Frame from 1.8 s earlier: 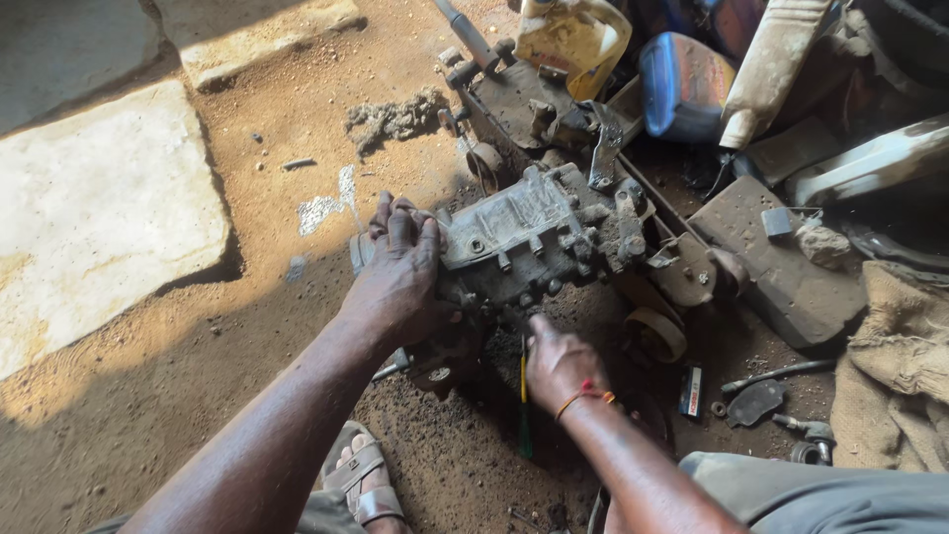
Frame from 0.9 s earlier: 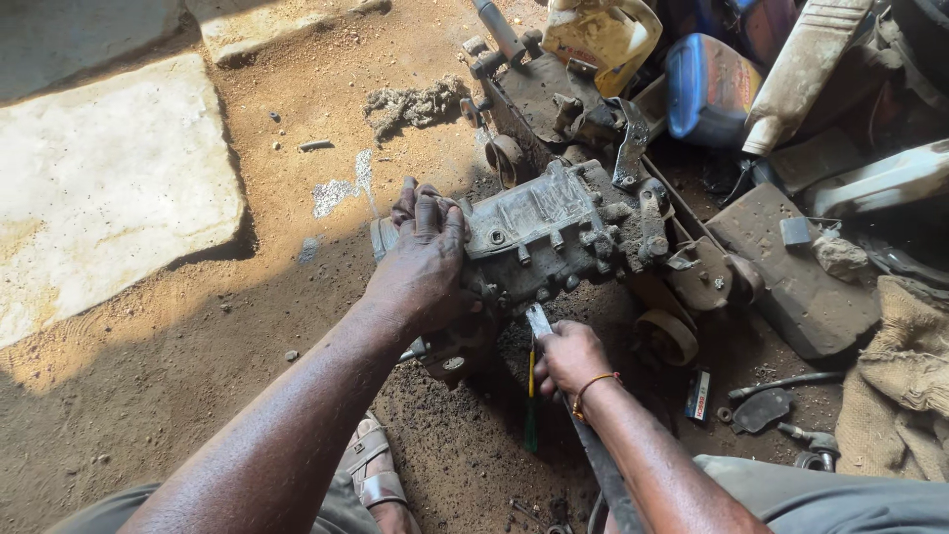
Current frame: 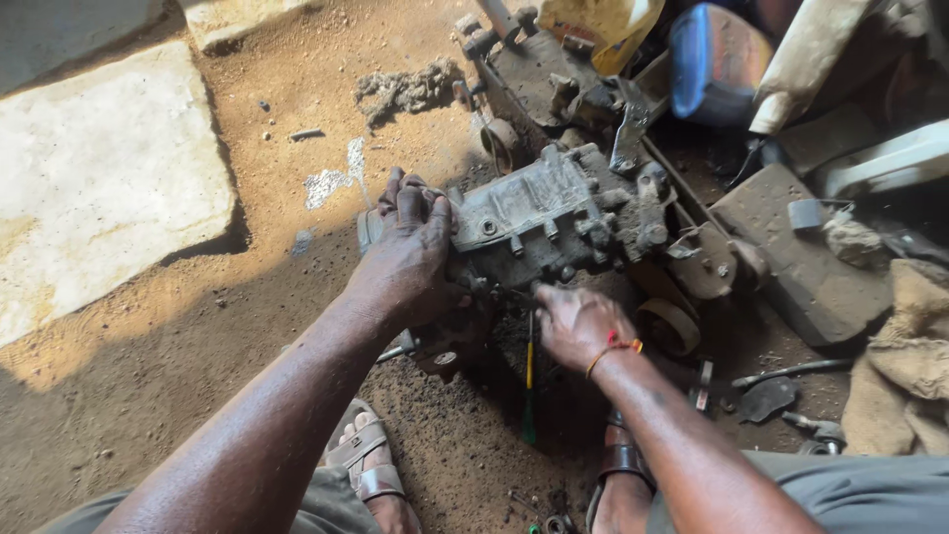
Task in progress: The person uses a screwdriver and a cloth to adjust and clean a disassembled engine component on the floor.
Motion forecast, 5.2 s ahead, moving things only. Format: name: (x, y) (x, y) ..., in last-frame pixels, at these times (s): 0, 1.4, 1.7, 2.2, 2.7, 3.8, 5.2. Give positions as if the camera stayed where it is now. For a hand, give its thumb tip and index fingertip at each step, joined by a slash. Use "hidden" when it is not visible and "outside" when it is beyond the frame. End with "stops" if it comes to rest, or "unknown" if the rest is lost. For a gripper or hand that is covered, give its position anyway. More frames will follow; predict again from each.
yellow and green screwdriver: (529, 377) (573, 349) (567, 331) (568, 326) (597, 310) (581, 317) (555, 345)
long flat metal blade: (523, 297) (545, 461) stops
left hand: (463, 306)/(439, 192) (445, 262)/(435, 186) (463, 280)/(434, 185) (451, 268)/(438, 191) (425, 234)/(443, 176) (466, 299)/(435, 199) (465, 292)/(437, 185)
right hand: (546, 313)/(546, 309) (592, 357)/(580, 332) (594, 353)/(585, 326) (606, 353)/(583, 332) (625, 326)/(616, 308) (608, 330)/(598, 309) (581, 373)/(567, 342)

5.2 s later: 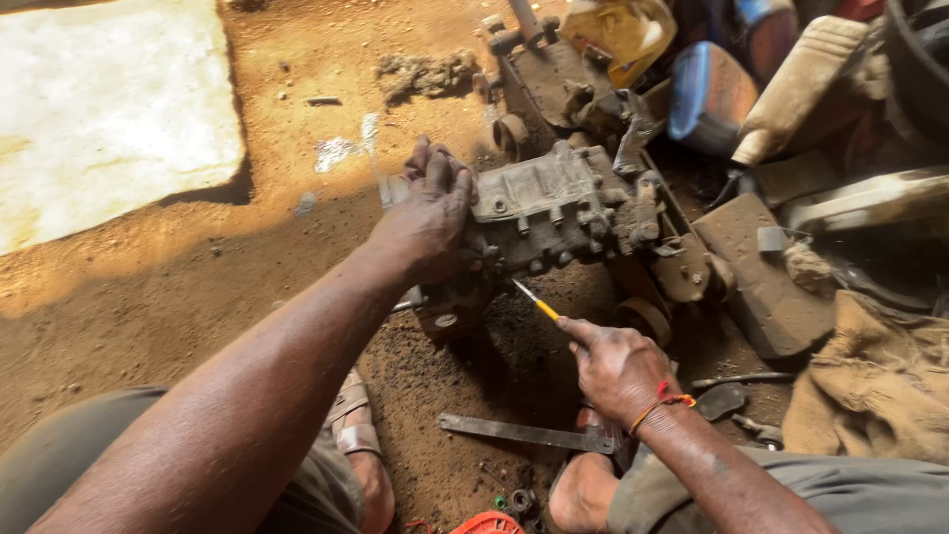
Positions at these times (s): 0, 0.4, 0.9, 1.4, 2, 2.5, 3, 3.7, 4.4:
yellow and green screwdriver: (553, 316) (565, 310) (553, 328) (563, 319) (543, 337) (545, 327) (539, 340) (547, 315) (541, 315)
left hand: (475, 264)/(464, 163) (474, 264)/(458, 163) (474, 258)/(461, 162) (466, 263)/(458, 164) (455, 262)/(459, 175) (467, 283)/(470, 181) (464, 281)/(463, 181) (471, 275)/(462, 171) (473, 280)/(470, 177)
right hand: (572, 345)/(560, 318) (583, 333)/(577, 315) (560, 336)/(551, 320) (573, 335)/(565, 321) (561, 344)/(545, 336) (554, 357)/(558, 334) (540, 359)/(543, 336) (572, 356)/(557, 334) (550, 344)/(550, 316)

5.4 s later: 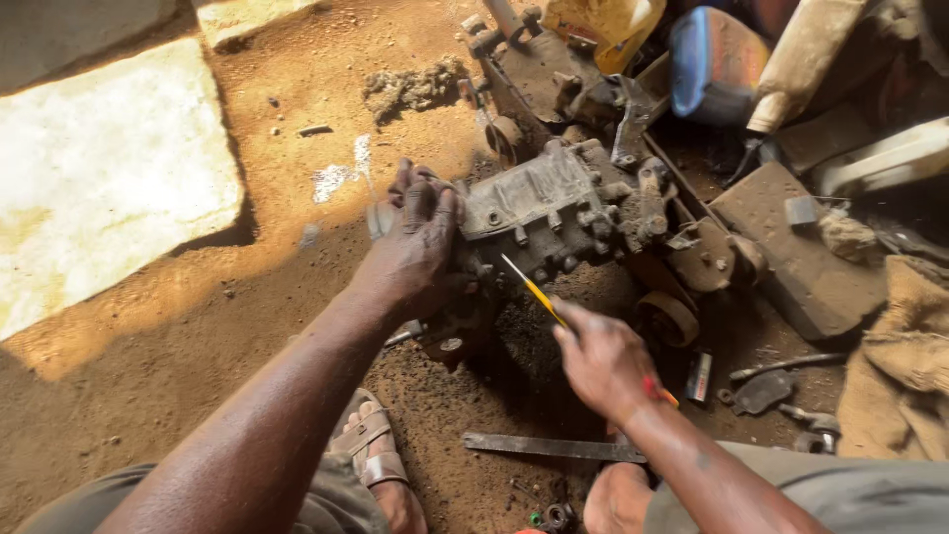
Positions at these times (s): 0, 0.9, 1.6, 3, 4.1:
yellow and green screwdriver: (549, 306) (565, 275) (537, 283) (548, 286) (524, 305)
left hand: (461, 295)/(445, 201) (458, 226)/(454, 172) (469, 291)/(450, 189) (467, 301)/(443, 179) (470, 296)/(453, 181)
right hand: (560, 331)/(559, 303) (586, 304)/(581, 275) (556, 313)/(553, 291) (565, 314)/(563, 274) (558, 353)/(542, 312)

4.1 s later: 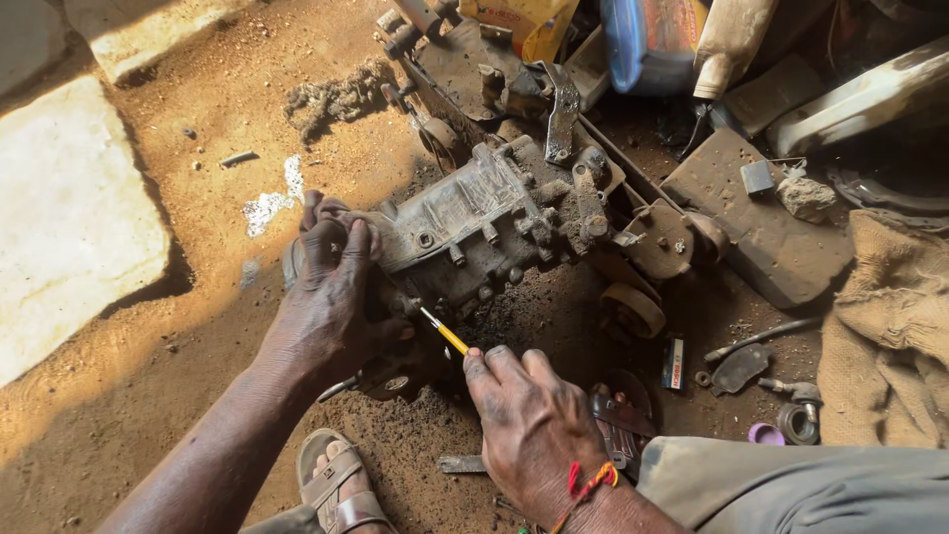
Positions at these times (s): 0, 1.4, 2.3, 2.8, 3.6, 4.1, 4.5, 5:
yellow and green screwdriver: (458, 344) (463, 336) (462, 327) (457, 333) (461, 328) (457, 336) (456, 320) (455, 325)
right hand: (499, 395)/(480, 348) (504, 390)/(480, 337) (483, 360)/(471, 325) (477, 364)/(467, 328) (480, 354)/(472, 323) (492, 378)/(472, 336) (482, 356)/(467, 316) (491, 360)/(470, 328)

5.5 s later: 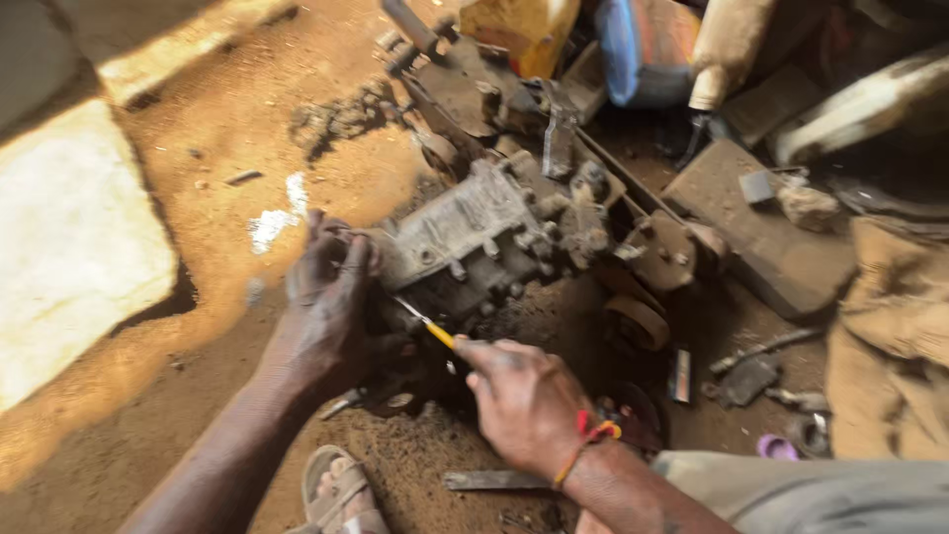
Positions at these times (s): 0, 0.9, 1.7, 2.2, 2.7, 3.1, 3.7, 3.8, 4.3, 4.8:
yellow and green screwdriver: (446, 338) (467, 335) (458, 338) (473, 336) (461, 343) (481, 334) (453, 345) (462, 344) (455, 342) (454, 332)
left hand: (408, 355)/(361, 228) (406, 358)/(375, 233) (412, 354)/(374, 244) (417, 360)/(375, 238) (413, 350)/(370, 231) (411, 356)/(370, 235) (407, 354)/(368, 242) (412, 354)/(367, 230) (412, 350)/(367, 231) (415, 356)/(373, 237)
right hand: (475, 376)/(459, 335) (483, 362)/(476, 330) (480, 374)/(476, 342) (492, 371)/(477, 334) (482, 387)/(471, 340) (491, 365)/(487, 328) (467, 376)/(460, 340) (479, 371)/(468, 335) (464, 362)/(450, 323) (489, 375)/(468, 329)

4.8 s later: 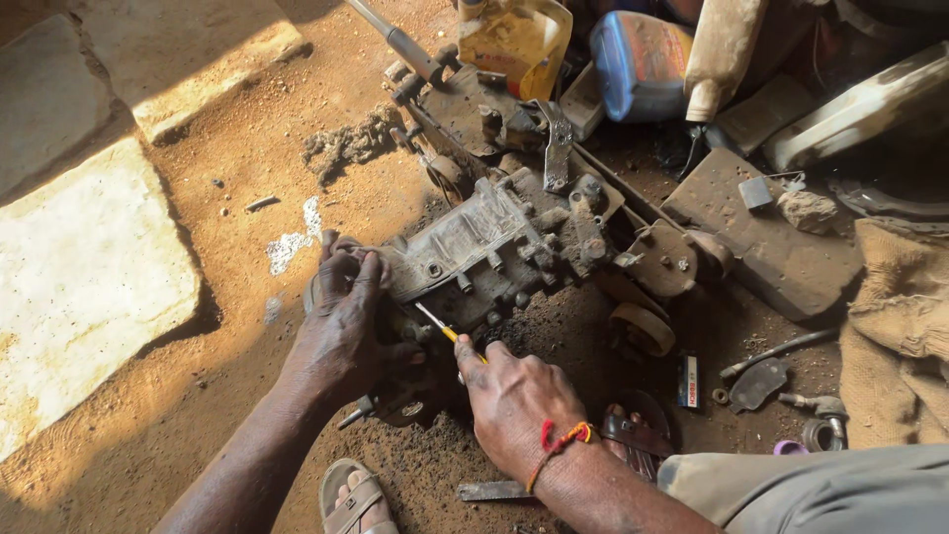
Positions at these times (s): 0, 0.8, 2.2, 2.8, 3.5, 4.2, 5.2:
yellow and green screwdriver: (457, 340) (449, 339) (477, 344) (473, 339) (483, 327) (498, 245) (551, 258)
small dirty pinkish cloth: (359, 254) (357, 254) (360, 254) (359, 256) (361, 251) (483, 283) (504, 291)
left hand: (420, 364)/(376, 250) (423, 363)/(371, 244) (420, 362)/(379, 250) (419, 362)/(378, 254) (418, 359)/(375, 248) (448, 277)/(477, 261) (408, 273)/(375, 225)
right hand: (492, 381)/(471, 336) (477, 375)/(467, 352) (504, 377)/(489, 348) (502, 372)/(485, 343) (523, 356)/(503, 334) (494, 295)/(487, 266) (527, 298)/(521, 290)

